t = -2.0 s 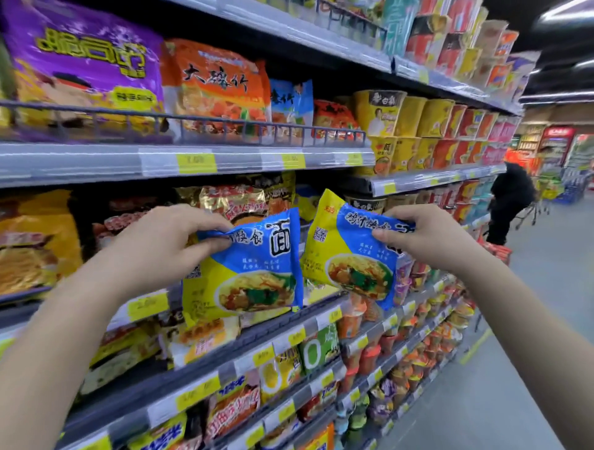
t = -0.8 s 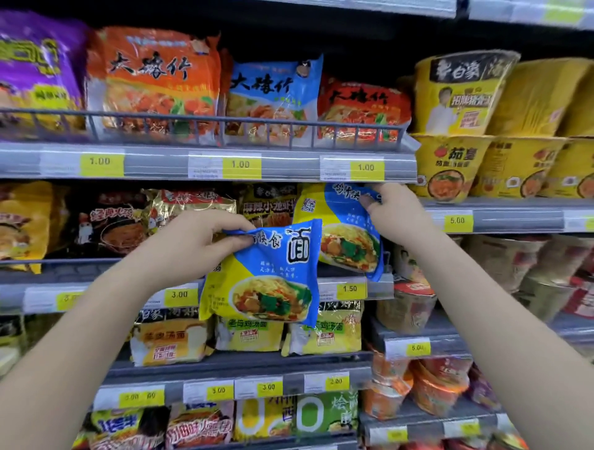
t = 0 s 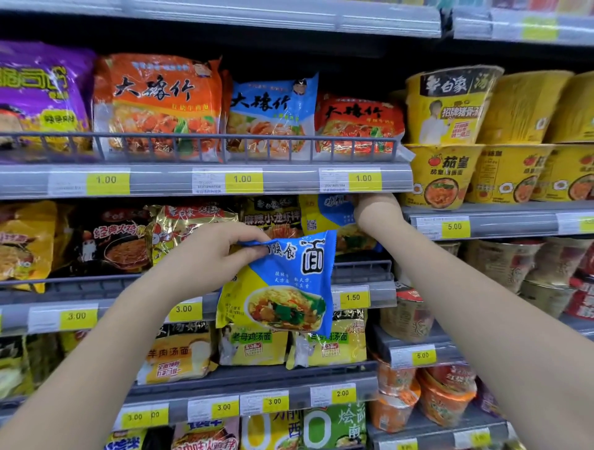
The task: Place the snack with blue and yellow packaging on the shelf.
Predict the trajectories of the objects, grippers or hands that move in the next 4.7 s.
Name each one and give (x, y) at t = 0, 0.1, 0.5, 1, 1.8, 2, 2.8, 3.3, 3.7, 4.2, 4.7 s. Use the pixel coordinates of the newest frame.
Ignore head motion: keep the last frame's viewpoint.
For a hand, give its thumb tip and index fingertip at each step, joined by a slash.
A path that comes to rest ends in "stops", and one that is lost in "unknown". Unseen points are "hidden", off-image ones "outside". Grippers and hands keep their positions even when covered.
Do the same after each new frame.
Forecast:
blue and yellow noodle packet: (336, 223) (337, 226) (335, 224) (332, 209) hidden hidden hidden hidden hidden hidden hidden
blue and yellow noodle packet: (278, 283) (277, 283) (274, 277) (295, 260) (325, 231) (331, 227) (338, 230) stops
left hand: (265, 246)/(276, 250) (264, 244)/(275, 249) (262, 240)/(272, 243) (284, 225)/(293, 228) (309, 215)/(275, 204) (312, 231)/(290, 209) (318, 241)/(304, 226) (317, 241)/(297, 220) (317, 244)/(298, 231) (316, 241)/(303, 232) (322, 251)/(310, 241)
right hand: (365, 207)/(361, 201) (361, 208)/(357, 202) (374, 223)/(365, 207) (356, 217)/(347, 213) (353, 217)/(367, 206) (359, 209)/(372, 204) (361, 237)/(371, 224) (358, 240)/(371, 229) (362, 239)/(366, 228) (365, 237)/(361, 229) (359, 241)/(355, 243)

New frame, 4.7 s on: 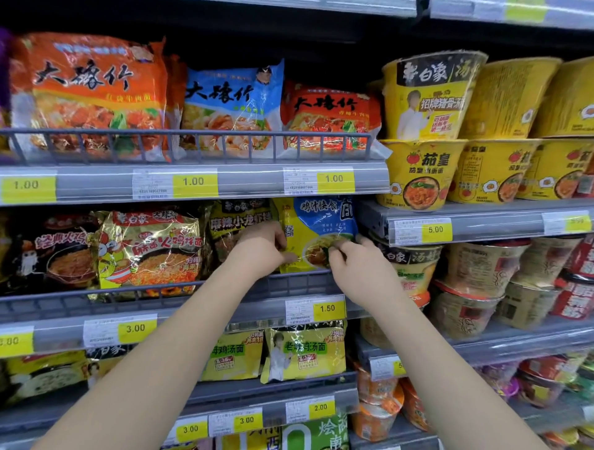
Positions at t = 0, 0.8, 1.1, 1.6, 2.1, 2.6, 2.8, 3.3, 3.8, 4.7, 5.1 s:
blue and yellow noodle packet: (316, 234) (332, 233) stops
gold foil noodle packet: (148, 252) (148, 252) (148, 252) (136, 255) (144, 254) (150, 252) (149, 251) (152, 252) (153, 253) (144, 252) (144, 252)
left hand: (296, 257)/(283, 246) (258, 251)/(248, 247) (144, 268)/(130, 267) (100, 265)/(93, 254) (88, 269)/(96, 257) (95, 264)/(89, 253) (91, 261)/(86, 251) (103, 250)/(97, 236) (98, 252)/(91, 245) (66, 265)/(56, 261) outside
right hand: (335, 247)/(332, 247) (258, 251)/(273, 250) (197, 253)/(211, 241) (178, 260)/(208, 239) (194, 266)/(210, 243) (205, 267)/(209, 251) (207, 265)/(211, 249) (204, 260)/(207, 261) (217, 261)/(215, 269) (113, 265)/(117, 263) outside

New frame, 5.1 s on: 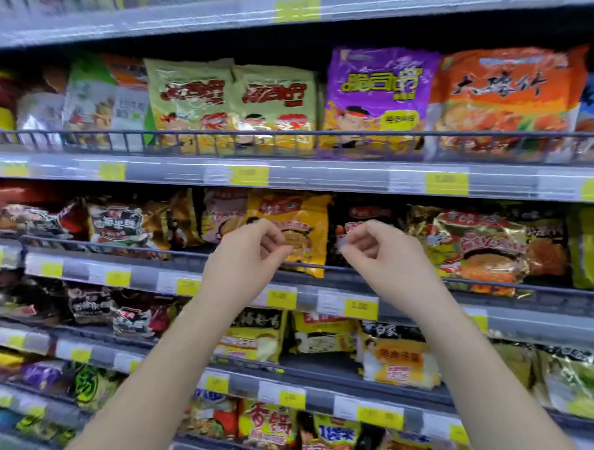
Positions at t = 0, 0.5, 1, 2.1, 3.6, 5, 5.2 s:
yellow-orange noodle packet: (290, 230) (290, 230) (281, 233) (284, 234) (287, 243) stops
left hand: (291, 245)/(282, 245) (227, 230)/(229, 230) (236, 232)/(240, 238) (245, 233)/(237, 225) (205, 125)/(203, 126) (198, 106)/(181, 101) (148, 108)/(137, 109)
right hand: (344, 243)/(346, 243) (311, 233)/(322, 227) (311, 241)/(322, 235) (316, 243)/(328, 239) (267, 130)/(271, 132) (267, 105)/(276, 100) (197, 112)/(212, 115)

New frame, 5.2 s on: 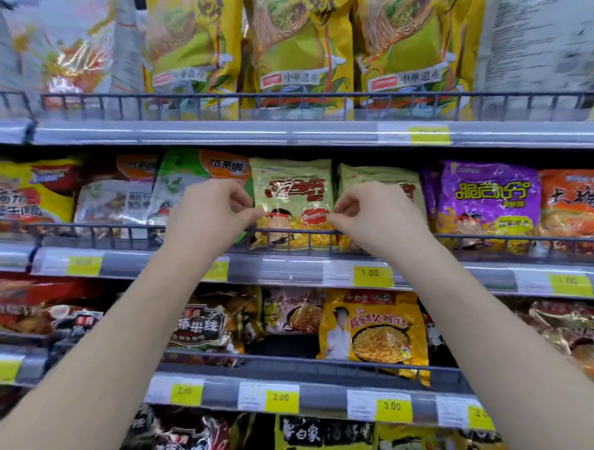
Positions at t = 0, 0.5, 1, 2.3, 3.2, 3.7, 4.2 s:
left hand: (265, 208)/(251, 208) (271, 216)/(256, 217) (268, 209)/(256, 205) (455, 218)/(434, 220) (446, 214)/(430, 218) (535, 217)/(515, 221) (582, 224)/(557, 224)
right hand: (326, 215)/(336, 217) (320, 213)/(330, 224) (328, 212)/(336, 217) (531, 215)/(541, 212) (513, 216)/(527, 231) outside outside

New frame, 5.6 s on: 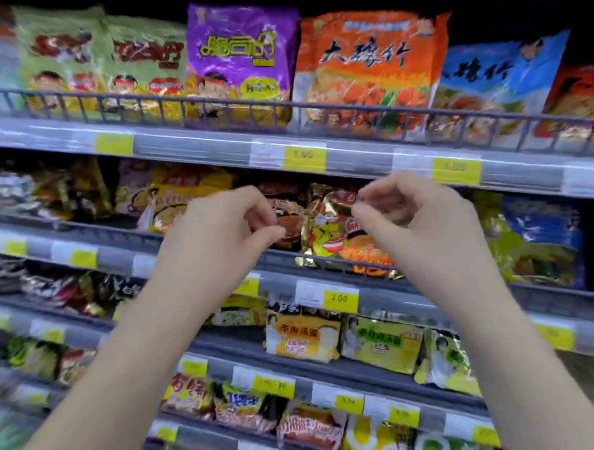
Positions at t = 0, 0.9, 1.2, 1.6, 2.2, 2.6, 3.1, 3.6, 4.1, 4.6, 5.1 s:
yellow-orange noodle packet: (181, 197) (181, 197) (181, 197) (184, 209) stops
left hand: (286, 227)/(273, 225) (104, 218)/(100, 219) (131, 209)/(135, 208) (145, 213)/(147, 201) (151, 219)/(140, 211) (148, 204)/(145, 205) (141, 196)/(136, 196) (246, 235)/(245, 239) (307, 225)/(300, 228) (300, 223)/(298, 229) (304, 223)/(295, 223)
right hand: (357, 205)/(361, 202) (184, 223)/(187, 223) (206, 217)/(220, 212) (209, 225)/(217, 216) (227, 222)/(229, 221) (222, 209)/(230, 209) (220, 207)/(235, 206) (332, 241)/(328, 244) (409, 240)/(408, 235) (408, 246)/(405, 245) (395, 235)/(402, 233)

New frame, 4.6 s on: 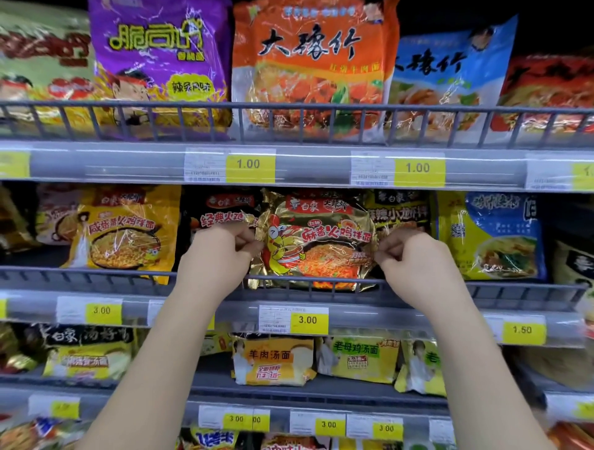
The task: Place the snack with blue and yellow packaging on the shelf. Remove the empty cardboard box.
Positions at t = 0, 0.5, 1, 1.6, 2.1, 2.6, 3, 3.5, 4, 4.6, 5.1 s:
gold foil noodle packet: (314, 241) (316, 244) (328, 235) (328, 235) (328, 235) hidden hidden hidden hidden hidden hidden
left hand: (261, 239)/(259, 246) (264, 240)/(254, 241) (68, 282)/(50, 281) outside outside outside outside outside outside outside outside
right hand: (380, 253)/(376, 252) (365, 244)/(371, 241) (153, 276)/(163, 272) outside outside outside outside outside outside outside outside

